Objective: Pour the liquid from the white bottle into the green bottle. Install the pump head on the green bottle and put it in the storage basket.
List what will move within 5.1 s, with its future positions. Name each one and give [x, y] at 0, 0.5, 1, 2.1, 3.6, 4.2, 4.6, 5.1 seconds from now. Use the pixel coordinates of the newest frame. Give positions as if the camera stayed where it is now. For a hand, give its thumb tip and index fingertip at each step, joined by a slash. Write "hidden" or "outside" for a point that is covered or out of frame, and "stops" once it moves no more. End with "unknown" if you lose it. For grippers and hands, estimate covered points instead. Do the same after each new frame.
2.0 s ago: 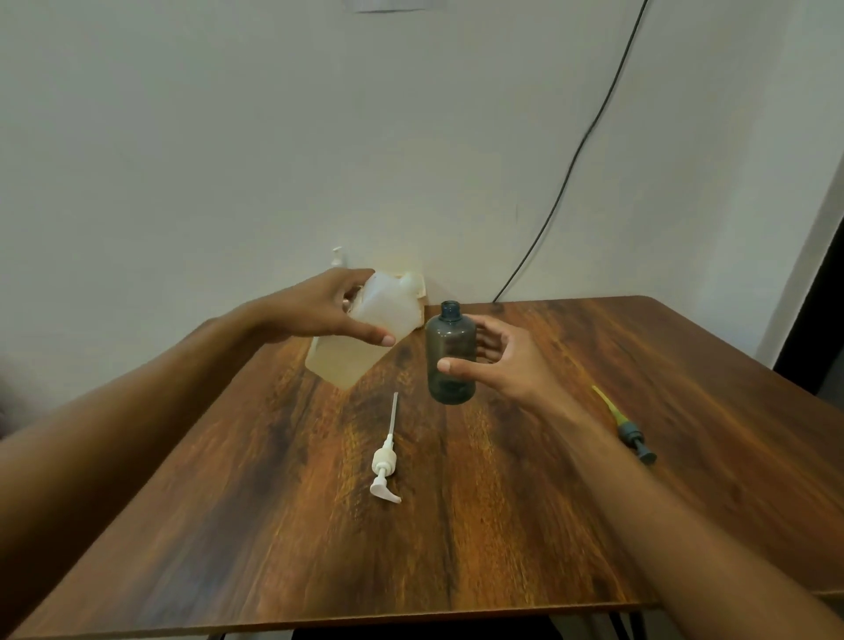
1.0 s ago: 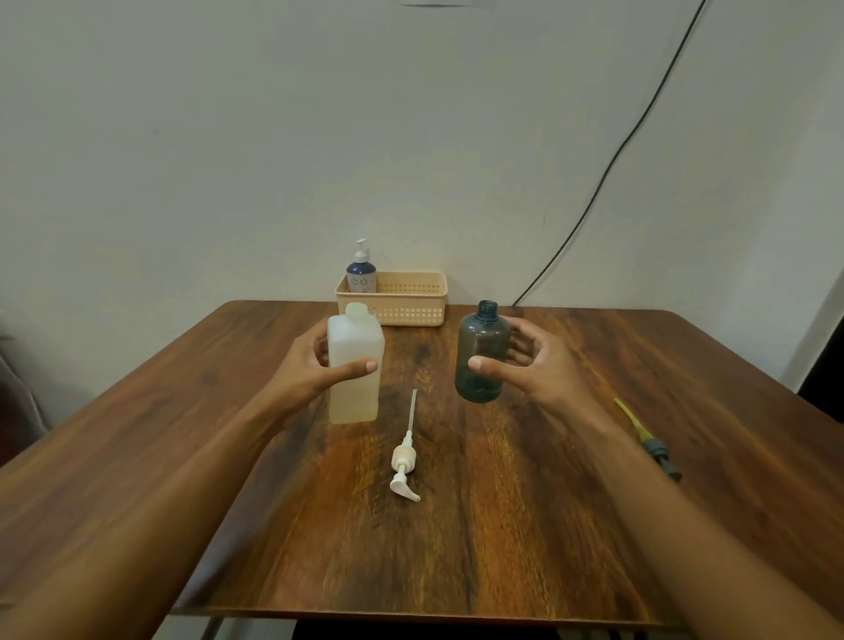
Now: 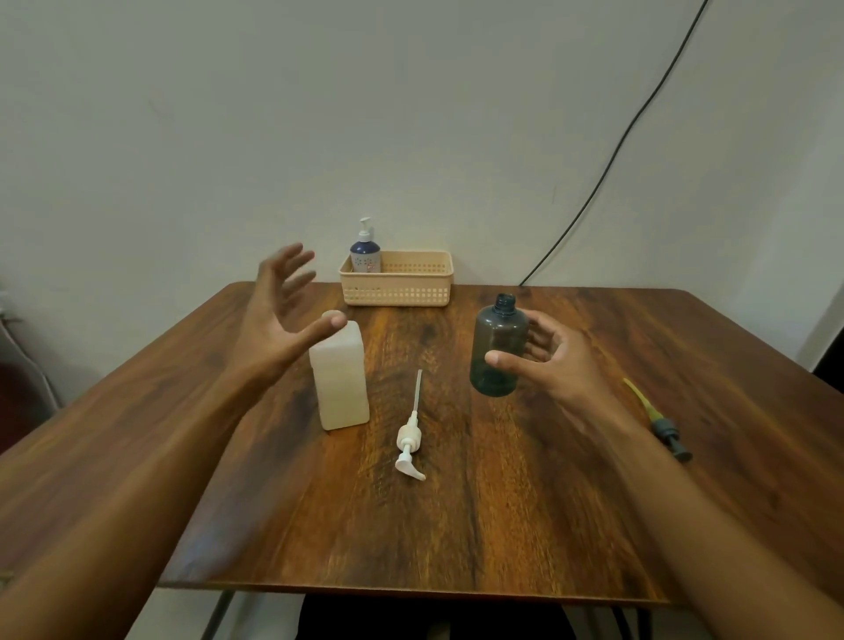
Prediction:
green bottle: [498, 348] [520, 326] [526, 341] [504, 352] [503, 352] [504, 355] stops
green pump head with yellow tube: [663, 428] [663, 428] [663, 428] [642, 292] [516, 289] [519, 294] [522, 296] [527, 289]
left hand: [348, 318]/[307, 246] [532, 371]/[514, 287] [550, 364]/[516, 297] [525, 372]/[492, 310] [525, 369]/[493, 307] [526, 372]/[495, 308] [531, 373]/[497, 304] [534, 368]/[501, 301]
right hand: [491, 359]/[503, 311] [511, 343]/[527, 288] [598, 361]/[587, 318] [641, 313]/[620, 278] [510, 303]/[508, 283] [512, 296]/[501, 278] [492, 307]/[515, 293] [507, 301]/[521, 295]

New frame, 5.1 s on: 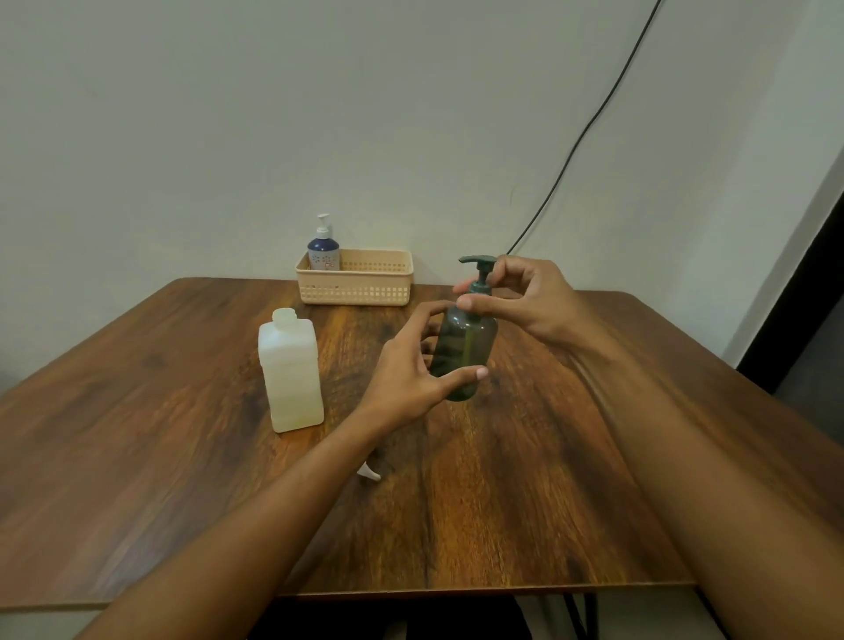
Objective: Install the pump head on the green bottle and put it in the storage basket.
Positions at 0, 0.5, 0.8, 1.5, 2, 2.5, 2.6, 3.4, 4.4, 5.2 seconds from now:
green bottle: [464, 351] [464, 346] [462, 345] [460, 345] [463, 342] [454, 336] [449, 330] [414, 208] [394, 262] [391, 257]
green pump head with yellow tube: [480, 288] [478, 283] [479, 282] [477, 284] [481, 282] [470, 277] [462, 270] [420, 159] [393, 236] [391, 234]
left hand: [487, 365]/[455, 300] [488, 362]/[456, 297] [487, 362]/[455, 296] [488, 361]/[454, 294] [488, 361]/[457, 292] [479, 354]/[448, 291] [473, 348]/[442, 286] [429, 205]/[409, 180] [383, 260]/[388, 246] [376, 237]/[380, 219]
right hand: [461, 299]/[475, 293] [462, 293]/[462, 286] [457, 287]/[462, 279] [471, 293]/[462, 284] [471, 294]/[463, 284] [455, 286]/[462, 271] [458, 284]/[460, 263] [424, 185]/[431, 171] [394, 251]/[398, 240] [407, 234]/[413, 217]

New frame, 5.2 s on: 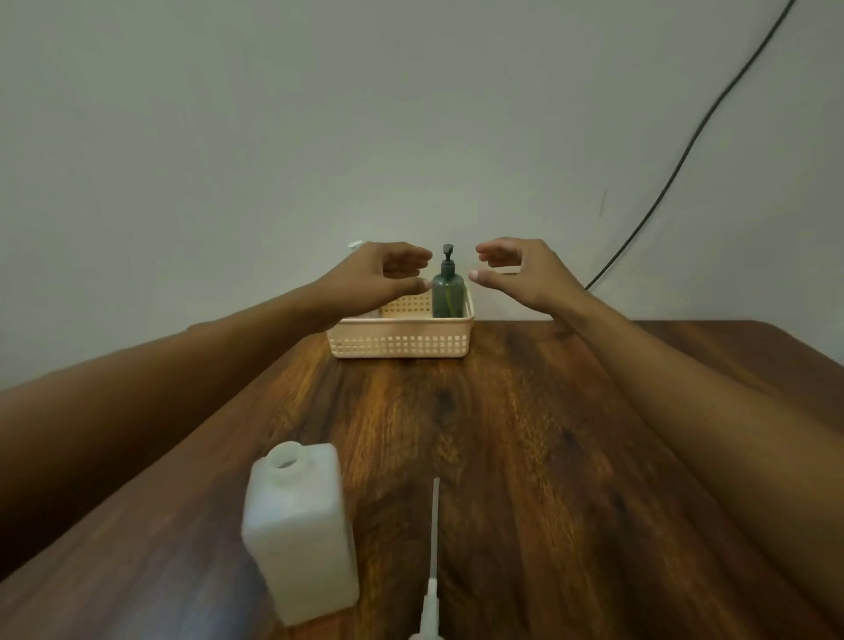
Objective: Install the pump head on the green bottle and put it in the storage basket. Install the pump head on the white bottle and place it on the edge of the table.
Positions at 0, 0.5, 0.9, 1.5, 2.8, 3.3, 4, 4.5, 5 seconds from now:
white translucent bottle: [302, 534] [302, 534] [320, 509] [354, 495] [446, 527] [461, 531] [485, 529] [502, 516] [520, 507]
white pump head with tube: [430, 614] [430, 614] [434, 615] [549, 259] [461, 396] [478, 408] [499, 404] [511, 390] [539, 370]
left hand: [428, 285]/[431, 256] [344, 391]/[364, 339] [310, 604]/[296, 444] [348, 580]/[324, 438] [493, 637]/[436, 456] outside/[449, 459] outside/[475, 447] [584, 620]/[492, 431] [637, 610]/[524, 409]
right hand: [469, 273]/[476, 247] [462, 389]/[442, 349] outside [554, 356]/[527, 252] [467, 494]/[451, 399] [478, 510]/[473, 439] [499, 508]/[485, 425] [528, 464]/[487, 415] [557, 455]/[518, 367]

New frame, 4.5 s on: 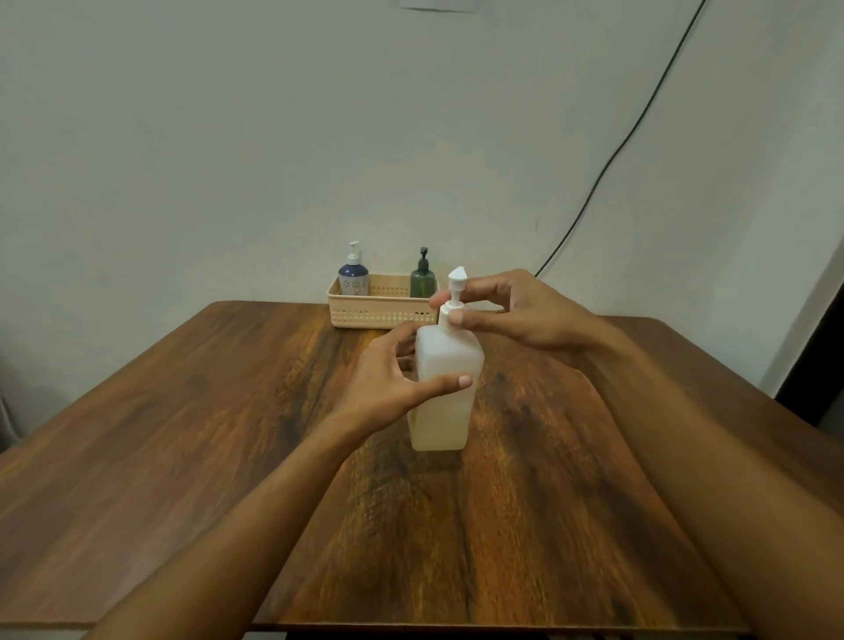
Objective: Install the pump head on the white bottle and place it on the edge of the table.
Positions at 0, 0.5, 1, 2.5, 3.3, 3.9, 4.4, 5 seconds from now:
white translucent bottle: [446, 385] [460, 376] [468, 375] [463, 379] [459, 337] [469, 329] [518, 289] [540, 293]
white pump head with tube: [452, 310] [473, 296] [483, 301] [479, 306] [467, 261] [476, 257] [527, 242] [546, 258]
left hand: [469, 373]/[439, 321] [486, 361]/[454, 306] [494, 365]/[460, 309] [491, 370]/[453, 317] [484, 318]/[457, 270] [491, 307]/[467, 270] [525, 277]/[515, 257] [545, 284]/[533, 273]
right hand: [449, 312]/[435, 303] [457, 299]/[450, 280] [447, 320]/[476, 307] [457, 315]/[471, 292] [497, 300]/[500, 270] [490, 311]/[493, 270] [535, 279]/[542, 255] [555, 285]/[558, 268]

